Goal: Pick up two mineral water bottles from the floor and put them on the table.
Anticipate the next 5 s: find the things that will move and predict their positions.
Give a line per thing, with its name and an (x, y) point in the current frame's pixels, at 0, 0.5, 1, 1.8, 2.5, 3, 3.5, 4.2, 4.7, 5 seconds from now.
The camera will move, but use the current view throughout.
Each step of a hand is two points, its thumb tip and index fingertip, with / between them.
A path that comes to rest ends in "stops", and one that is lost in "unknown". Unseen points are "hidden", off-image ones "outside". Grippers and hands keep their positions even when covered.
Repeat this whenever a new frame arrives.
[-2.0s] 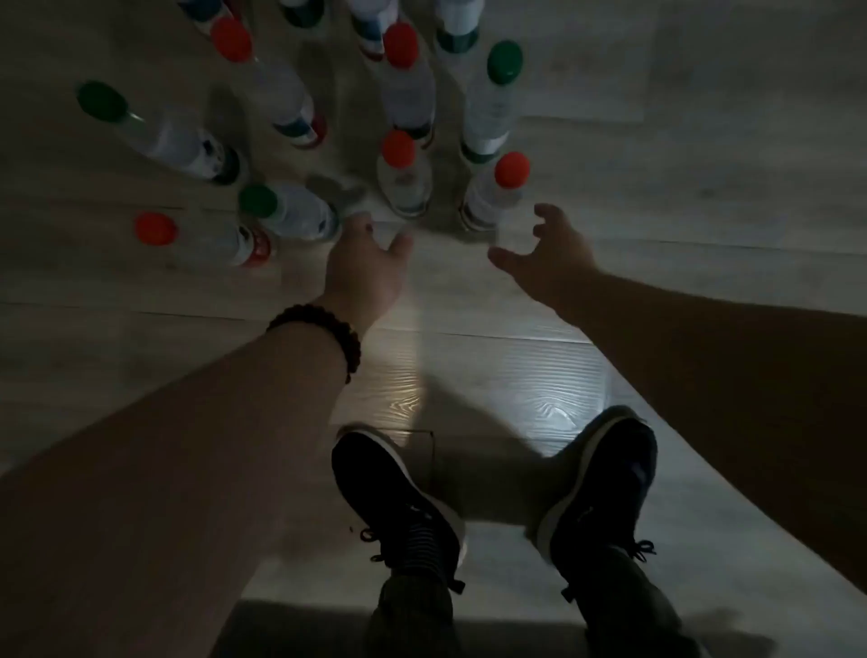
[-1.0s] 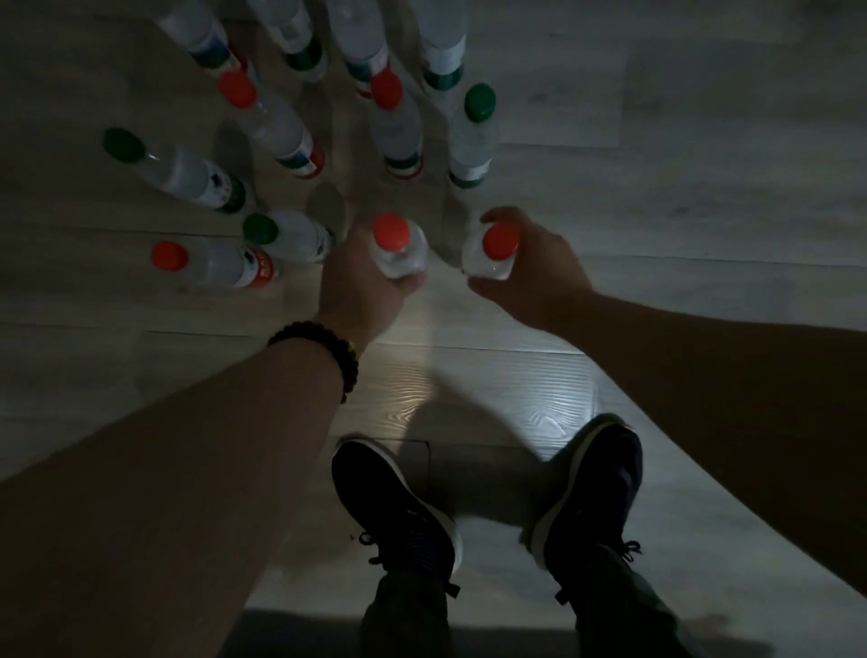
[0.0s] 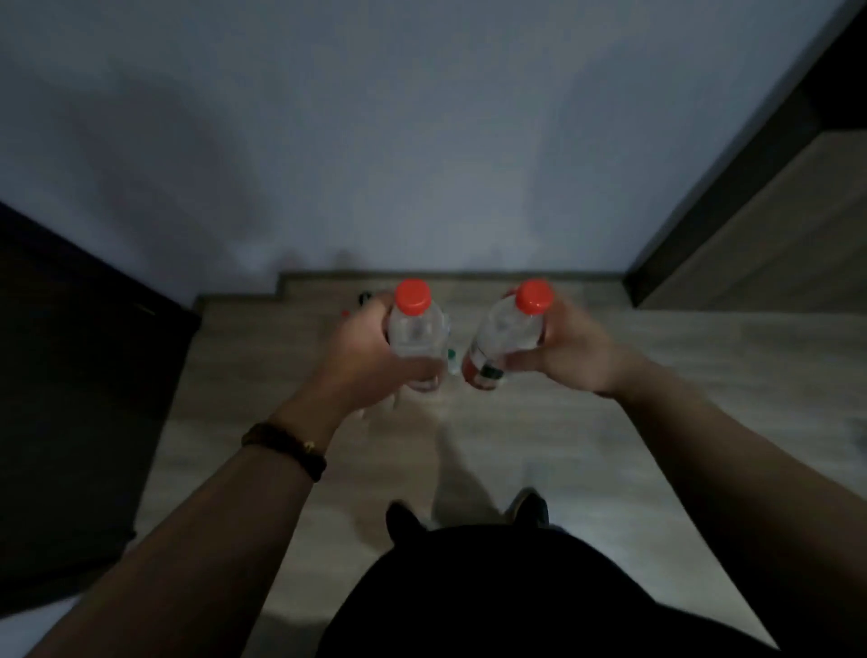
red-capped water bottle: (417, 336) (738, 124) outside outside outside outside outside outside outside outside
red-capped water bottle: (505, 335) (790, 167) outside outside outside outside outside outside outside outside
left hand: (440, 368)/(424, 317) (737, 87)/(715, 73) outside outside outside outside outside outside outside outside
right hand: (506, 368)/(512, 307) (817, 100)/(761, 90) outside outside outside outside outside outside outside outside

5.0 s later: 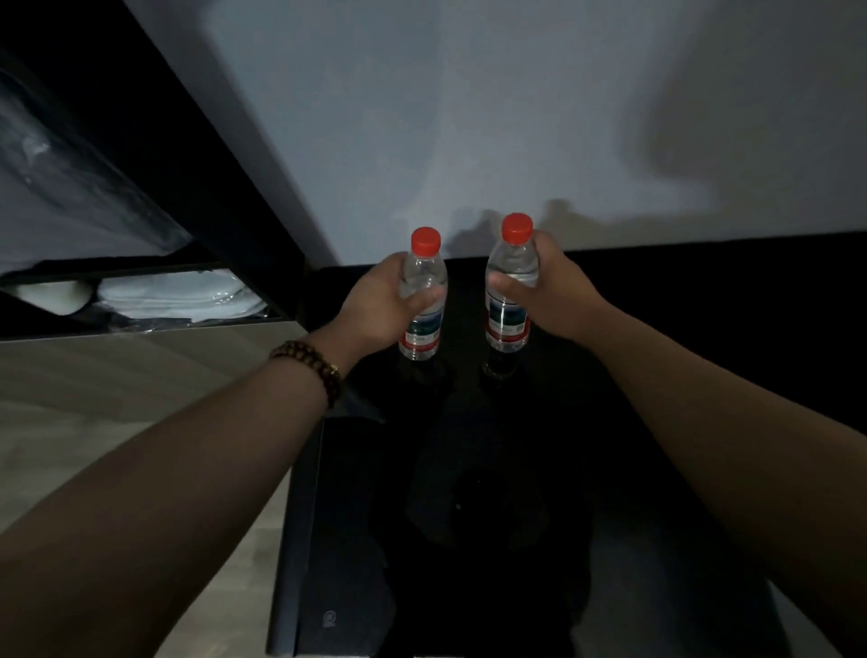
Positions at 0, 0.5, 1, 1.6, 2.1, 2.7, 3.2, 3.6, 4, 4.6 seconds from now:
red-capped water bottle: (423, 296) (435, 253) (441, 293) (445, 370) (444, 388) (416, 431) hidden hidden hidden hidden
red-capped water bottle: (511, 285) (491, 249) (506, 287) (514, 369) (518, 378) (491, 433) hidden hidden hidden hidden
left hand: (441, 288)/(431, 272) (442, 257)/(436, 238) (448, 306)/(442, 286) (451, 378)/(446, 341) (447, 400)/(434, 348) (288, 571)/(265, 528) outside outside outside outside
right hand: (490, 276)/(507, 248) (475, 247)/(479, 229) (494, 290)/(499, 281) (501, 384)/(502, 342) (504, 392)/(526, 333) (355, 571)/(389, 529) outside outside outside outside

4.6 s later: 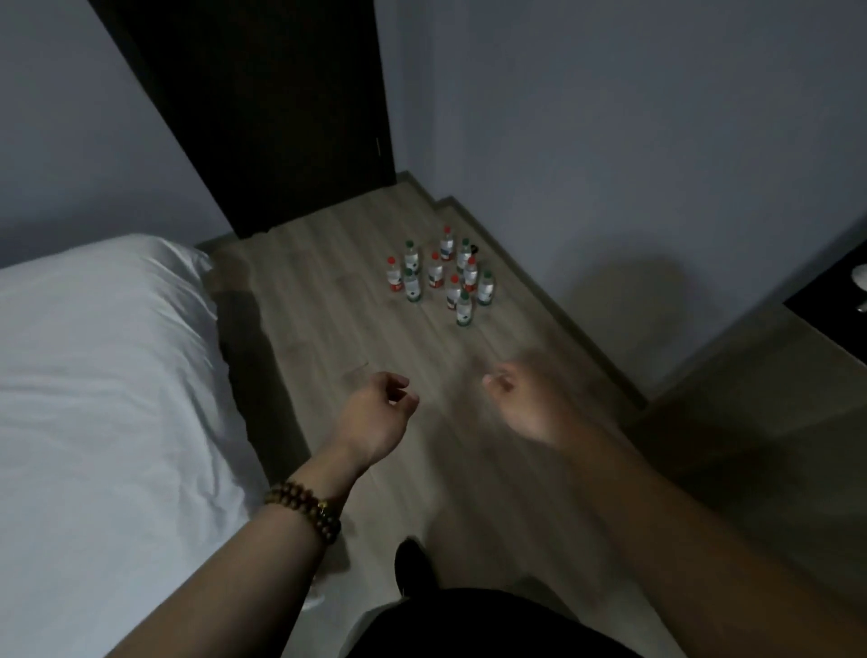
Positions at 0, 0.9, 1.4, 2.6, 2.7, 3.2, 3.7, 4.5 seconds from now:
left hand: (412, 389)/(403, 381) (373, 187)/(372, 190) (366, 170)/(368, 176) (407, 287)/(405, 290) (407, 292)/(402, 292) (413, 283)/(408, 284) (421, 280)/(415, 280) (418, 286)/(418, 283)
right hand: (484, 377)/(495, 369) (429, 177)/(427, 185) (413, 169)/(427, 183) (437, 309)/(449, 317) (443, 307)/(460, 316) (452, 301)/(471, 305) (451, 295)/(466, 296) (447, 289)/(462, 290)

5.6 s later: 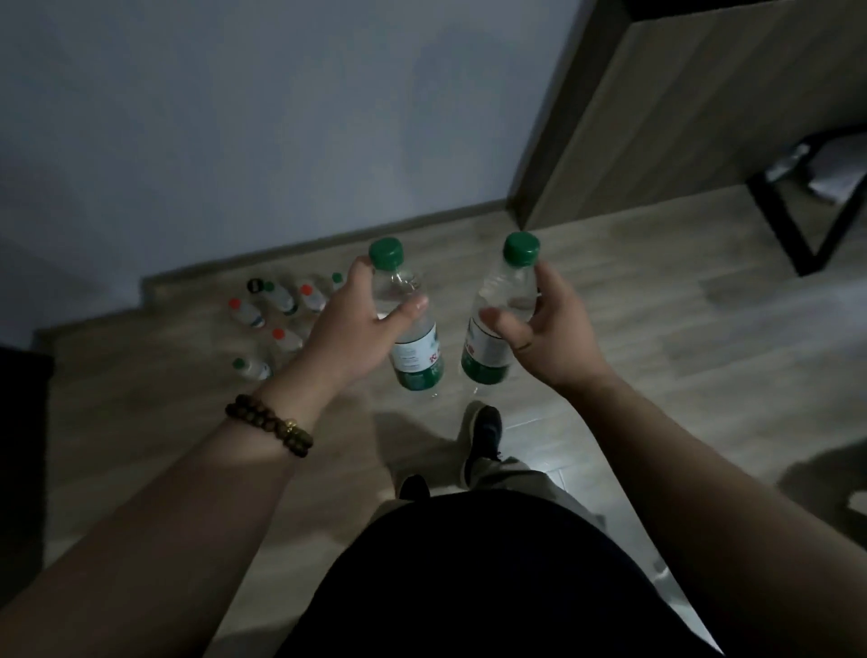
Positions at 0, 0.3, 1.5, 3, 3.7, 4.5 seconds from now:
green-capped water bottle: (405, 315) (522, 244) outside outside outside outside
green-capped water bottle: (500, 309) (624, 282) outside outside outside outside
left hand: (425, 295)/(400, 268) (571, 174)/(547, 178) outside outside outside outside
right hand: (482, 310)/(501, 271) (622, 247)/(623, 223) outside outside outside outside

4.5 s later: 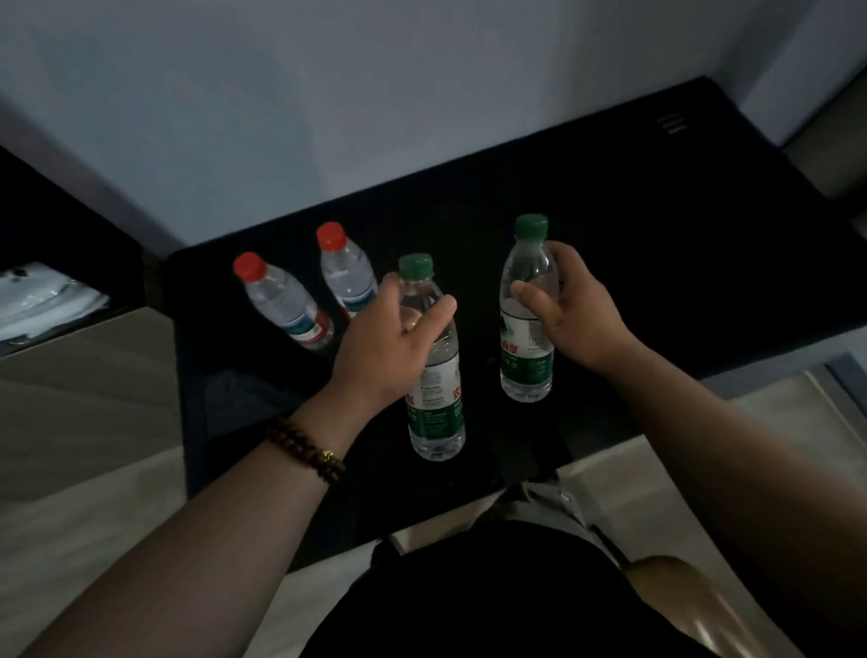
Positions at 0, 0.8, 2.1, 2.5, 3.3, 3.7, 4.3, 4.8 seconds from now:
green-capped water bottle: (429, 358) (582, 206) (581, 212) (581, 212) hidden hidden hidden hidden
green-capped water bottle: (528, 309) (642, 191) (649, 193) (649, 193) hidden hidden hidden hidden
left hand: (452, 297)/(433, 295) (608, 168)/(575, 168) (588, 270)/(523, 252) (446, 397)/(395, 400) outside outside outside outside
right hand: (514, 285)/(534, 247) (639, 201)/(634, 153) (646, 265)/(658, 260) (475, 365)/(476, 332) outside outside outside outside

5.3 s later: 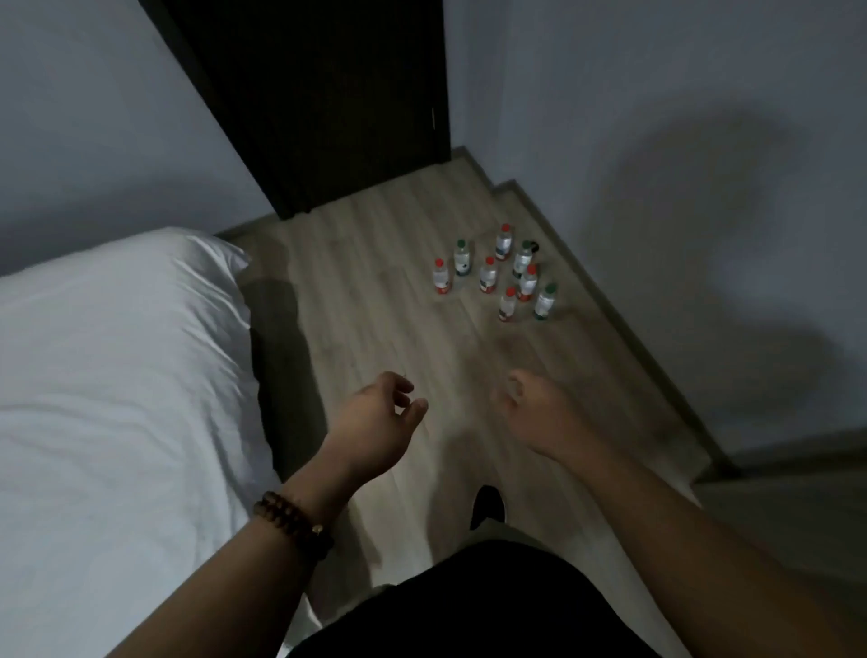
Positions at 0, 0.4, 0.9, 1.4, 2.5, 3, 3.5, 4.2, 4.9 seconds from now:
red-capped water bottle: (488, 274) (488, 274) (488, 274) (488, 274) (488, 272) (486, 275) (478, 239) (460, 59) (493, 18)
red-capped water bottle: (508, 304) (508, 304) (508, 304) (508, 304) (507, 304) (506, 302) (493, 262) (504, 75) (513, 65)
left hand: (424, 396)/(409, 383) (396, 259)/(390, 255) (392, 193)/(393, 192) (421, 179)/(421, 178) (490, 283)/(490, 269) (485, 286)/(487, 275) (476, 252)/(479, 244) (462, 80)/(475, 63) (527, 9)/(533, 17)
right hand: (493, 393)/(511, 376) (453, 265)/(464, 279) (423, 213)/(449, 222) (455, 218)/(479, 233) (492, 297)/(521, 308) (496, 296)/(514, 302) (481, 255)/(503, 264) (490, 65)/(519, 69) (536, 7)/(563, 42)

